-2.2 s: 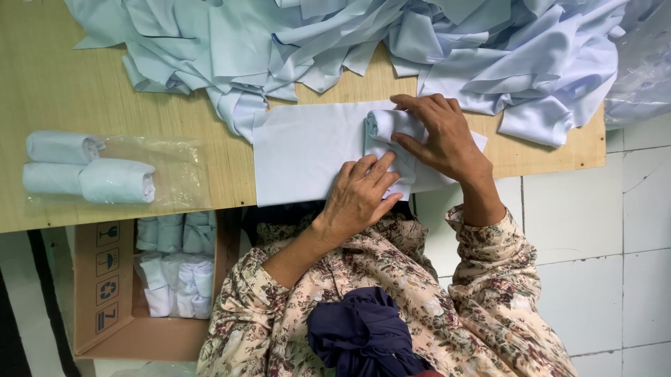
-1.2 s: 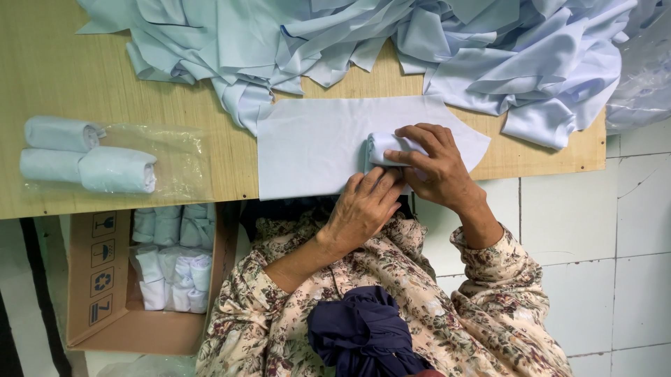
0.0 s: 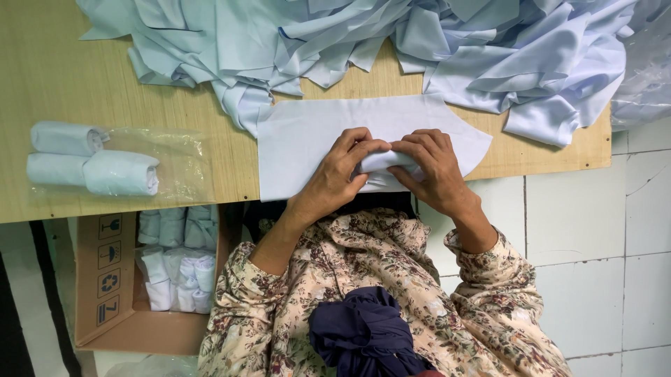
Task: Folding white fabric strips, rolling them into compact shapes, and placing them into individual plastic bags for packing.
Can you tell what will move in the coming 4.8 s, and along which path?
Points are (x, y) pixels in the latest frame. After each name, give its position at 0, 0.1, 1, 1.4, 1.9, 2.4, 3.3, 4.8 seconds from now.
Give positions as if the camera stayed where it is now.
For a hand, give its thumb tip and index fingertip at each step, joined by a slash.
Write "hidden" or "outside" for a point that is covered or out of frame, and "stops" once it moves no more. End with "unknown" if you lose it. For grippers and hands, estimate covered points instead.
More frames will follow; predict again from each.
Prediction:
rolled white fabric: (386, 161) (386, 167) (283, 181) (237, 189) (236, 142) (238, 143) (198, 137) (188, 138)
clear plastic bag with fabric rolls: (108, 165) (108, 165) (108, 165) (108, 165) (99, 158) (108, 152) (100, 180) (134, 158)
left hand: (368, 173)/(386, 144) (372, 182)/(386, 150) (280, 197)/(276, 159) (234, 207)/(220, 171) (199, 152)/(167, 148) (193, 147)/(187, 148) (191, 165)/(186, 164) (198, 153)/(147, 127)
right hand: (390, 165)/(388, 140) (389, 168)/(388, 148) (293, 197)/(278, 186) (250, 205)/(225, 173) (237, 154)/(232, 118) (238, 154)/(233, 118) (205, 147)/(201, 125) (194, 145)/(197, 124)

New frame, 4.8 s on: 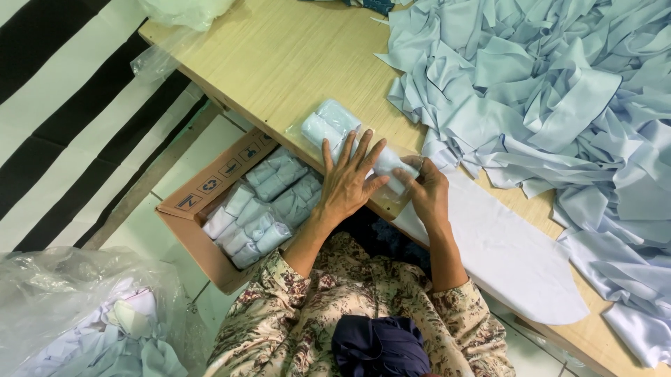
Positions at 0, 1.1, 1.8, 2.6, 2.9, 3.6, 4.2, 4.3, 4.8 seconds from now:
rolled white fabric: (390, 165) (383, 149) (372, 145) (375, 156) (367, 179) (350, 189) hidden hidden hidden
clear plastic bag with fabric rolls: (350, 146) (343, 143) (347, 141) (345, 147) (344, 159) (328, 173) (249, 238) (246, 240) (230, 204)
left hand: (388, 178)/(384, 141) (409, 162)/(412, 160) (414, 173)/(417, 171) (378, 207)/(379, 203) (349, 209)/(354, 207) (320, 208)/(327, 210) (239, 217)/(250, 196) (223, 224)/(235, 207) (226, 217)/(206, 214)
right hand: (392, 172)/(402, 164) (417, 175)/(416, 149) (410, 171)/(399, 156) (413, 192)/(393, 170) (370, 224)/(369, 196) (347, 210)/(331, 203) (269, 257)/(261, 243) (265, 249)/(266, 238) (251, 184)/(257, 167)

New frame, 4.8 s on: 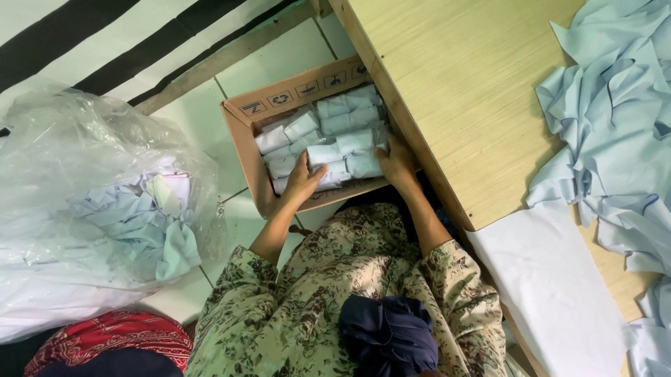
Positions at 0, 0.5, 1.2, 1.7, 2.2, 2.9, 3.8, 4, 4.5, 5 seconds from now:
clear plastic bag with fabric rolls: (347, 157) (353, 149) (413, 179) (413, 179) (413, 179) (413, 179) hidden hidden hidden hidden
empty clear plastic bag: hidden hidden hidden hidden hidden outside (463, 16) (468, 8) (530, 22) (529, 59)
left hand: (328, 165)/(306, 151) (340, 161)/(320, 152) (385, 90)/(380, 74) outside outside (444, 20)/(448, 12) (448, 21)/outside outside outside (480, 1)/outside
right hand: (373, 146)/(382, 130) (375, 144)/(376, 128) (411, 120)/(404, 109) (491, 67)/(487, 57) (499, 32)/(493, 19) (466, 12)/(472, 10) (488, 54)/(495, 53) (488, 57)/(497, 57) (665, 35)/outside (644, 56)/(636, 51)

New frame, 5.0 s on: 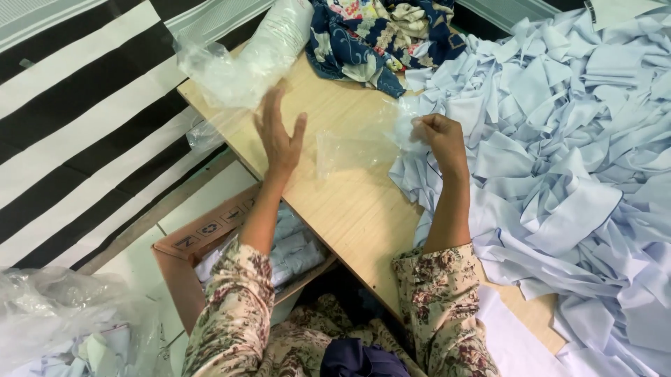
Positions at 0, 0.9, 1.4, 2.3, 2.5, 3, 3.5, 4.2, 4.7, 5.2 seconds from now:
empty clear plastic bag: (365, 141) (330, 172) (334, 157) (345, 162) (363, 178) stops
white fabric piece with curved end: (514, 340) (514, 340) (514, 340) (514, 340) (514, 340) (518, 349) (524, 362) outside stops
tapered white fabric strip: hidden hidden hidden hidden hidden hidden outside outside outside (597, 305)
left hand: (304, 113)/(283, 89) (298, 170)/(299, 160) (288, 173)/(282, 151) (350, 179)/(348, 159) (424, 247)/(420, 235) (465, 269)/(465, 264) (479, 257)/(479, 252) (624, 353)/(640, 307) outside (542, 215)/(553, 206)
right hand: (419, 125)/(415, 124) (352, 137)/(347, 128) (355, 176)/(360, 158) (572, 155)/(579, 143) outside outside/(542, 363) outside outside outside outside

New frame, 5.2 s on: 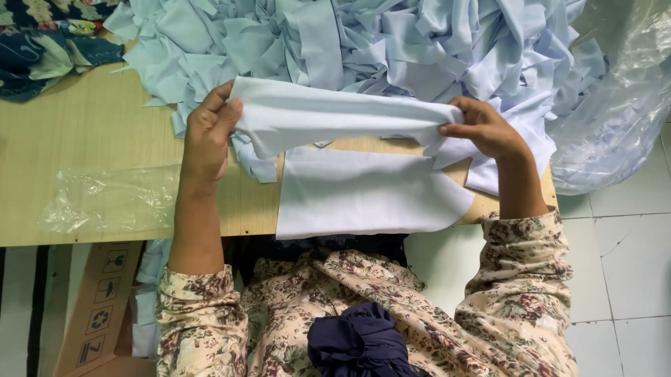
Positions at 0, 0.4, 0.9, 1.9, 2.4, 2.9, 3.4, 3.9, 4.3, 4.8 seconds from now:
tapered white fabric strip: (344, 115) (368, 172) (370, 186) (376, 183) (346, 187) (337, 211) (343, 231) (351, 195) (353, 183) (357, 186)
left hand: (237, 101)/(244, 83) (280, 169)/(276, 151) (280, 186)/(277, 170) (291, 180)/(293, 165) (395, 237)/(389, 199) (370, 253)/(378, 250) (308, 245)/(314, 243) (267, 175)/(266, 180) (266, 170)/(265, 166) (269, 172)/(268, 165)
right hand: (441, 130)/(441, 115) (444, 176)/(441, 147) (467, 201)/(460, 170) (480, 197)/(471, 178) (393, 223)/(382, 206) (357, 220)/(350, 214) (394, 233)/(382, 226) (428, 179)/(423, 161) (421, 160)/(415, 137) (455, 209)/(452, 173)

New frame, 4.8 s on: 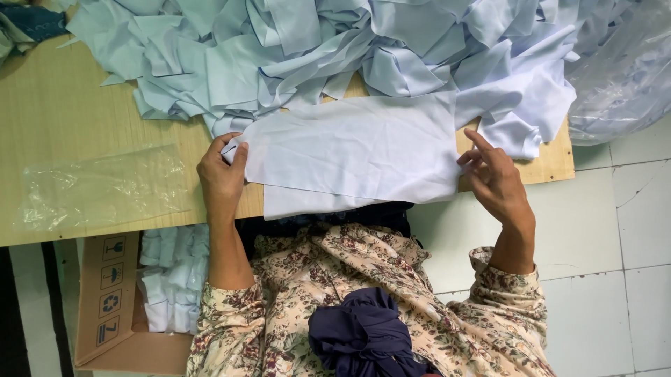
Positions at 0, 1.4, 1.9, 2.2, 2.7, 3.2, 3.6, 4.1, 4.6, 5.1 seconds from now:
white fabric piece with curved end: (317, 203) (317, 203) (317, 203) (317, 203) (317, 203) (317, 203) (329, 214) (357, 227) (360, 210) (358, 186)
tapered white fabric strip: (351, 149) (352, 152) (352, 154) (354, 152) (358, 157) (368, 160) (370, 161) (372, 166) (367, 169) (361, 145)
left hand: (243, 148)/(240, 138) (246, 150)/(244, 144) (247, 151)/(245, 144) (247, 151)/(245, 143) (245, 156)/(242, 145) (308, 165)/(288, 136) (291, 230)/(292, 207) (279, 232)/(281, 225) (270, 222)/(269, 219) (265, 182)/(262, 162)
right hand: (467, 172)/(467, 131) (458, 164)/(470, 168) (436, 169)/(442, 168) (448, 155)/(458, 139) (457, 175)/(452, 152) (456, 174)/(460, 140) (417, 215)/(425, 203) (434, 207)/(429, 205) (448, 196)/(446, 193) (451, 161)/(451, 145)

